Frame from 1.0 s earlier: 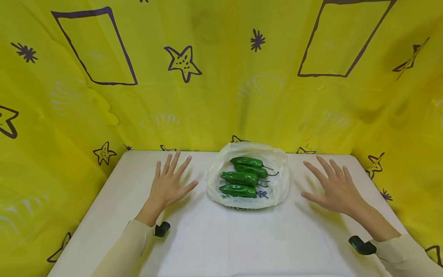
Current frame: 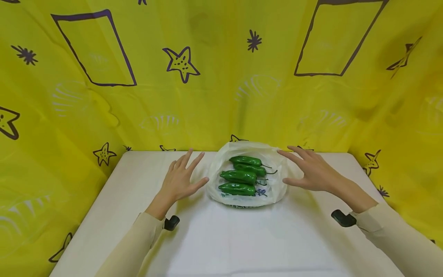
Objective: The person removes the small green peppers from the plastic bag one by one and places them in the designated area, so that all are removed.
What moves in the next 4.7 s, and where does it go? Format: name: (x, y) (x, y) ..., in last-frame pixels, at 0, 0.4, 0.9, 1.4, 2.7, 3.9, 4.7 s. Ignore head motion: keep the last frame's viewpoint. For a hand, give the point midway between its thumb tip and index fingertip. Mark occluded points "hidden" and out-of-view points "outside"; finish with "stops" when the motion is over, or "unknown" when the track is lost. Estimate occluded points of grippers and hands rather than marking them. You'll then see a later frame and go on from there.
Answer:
left hand: (208, 166) (212, 166) (215, 166) (217, 165) (218, 172) stops
right hand: (285, 167) (275, 163) (260, 164) (249, 165) (238, 174) (239, 178) (243, 176)

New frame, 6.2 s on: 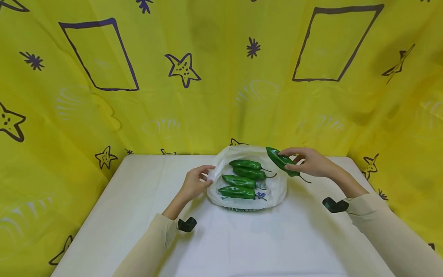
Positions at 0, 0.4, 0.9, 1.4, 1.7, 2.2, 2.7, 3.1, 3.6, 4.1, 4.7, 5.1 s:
small green pepper: (282, 162) (295, 161) (303, 163) (304, 169) (304, 171) (304, 175) stops
right hand: (287, 162) (299, 162) (307, 164) (308, 168) (307, 170) (306, 174) (306, 174) (307, 174) (307, 174) (307, 175) (312, 172) (313, 169)

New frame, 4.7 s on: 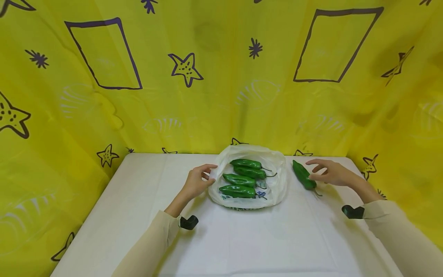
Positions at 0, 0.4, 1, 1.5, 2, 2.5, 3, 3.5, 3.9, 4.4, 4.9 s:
right hand: (312, 172) (313, 168) (310, 163) (300, 159) (287, 157) (273, 156) (264, 157) (255, 161) (253, 166) (250, 172) (251, 173)

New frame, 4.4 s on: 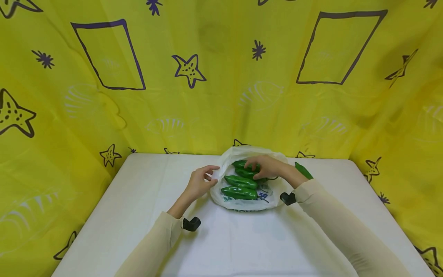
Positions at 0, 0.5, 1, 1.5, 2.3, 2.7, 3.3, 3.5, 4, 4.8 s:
small green pepper: (250, 174) (250, 174) (248, 174) (248, 174) (250, 174) (251, 172) (250, 170) (250, 169) (253, 165) (264, 161)
right hand: (252, 173) (253, 174) (250, 175) (251, 177) (251, 175) (252, 173) (250, 170) (251, 169) (255, 165) (267, 160)

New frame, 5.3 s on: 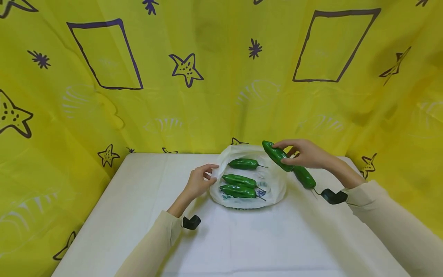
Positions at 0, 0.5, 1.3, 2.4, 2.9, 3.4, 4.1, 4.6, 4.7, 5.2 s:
small green pepper: (278, 156) (298, 157) (321, 162) (319, 174) stops
right hand: (282, 156) (303, 157) (325, 160) (322, 171) stops

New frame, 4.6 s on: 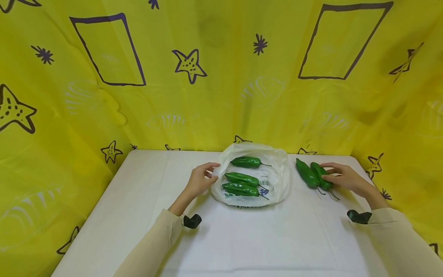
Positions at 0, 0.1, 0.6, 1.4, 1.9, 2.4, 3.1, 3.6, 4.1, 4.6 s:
right hand: (324, 173) (324, 173) (324, 173) (331, 172) (327, 164) (317, 155) (295, 151) (276, 152) (263, 156) (255, 160)

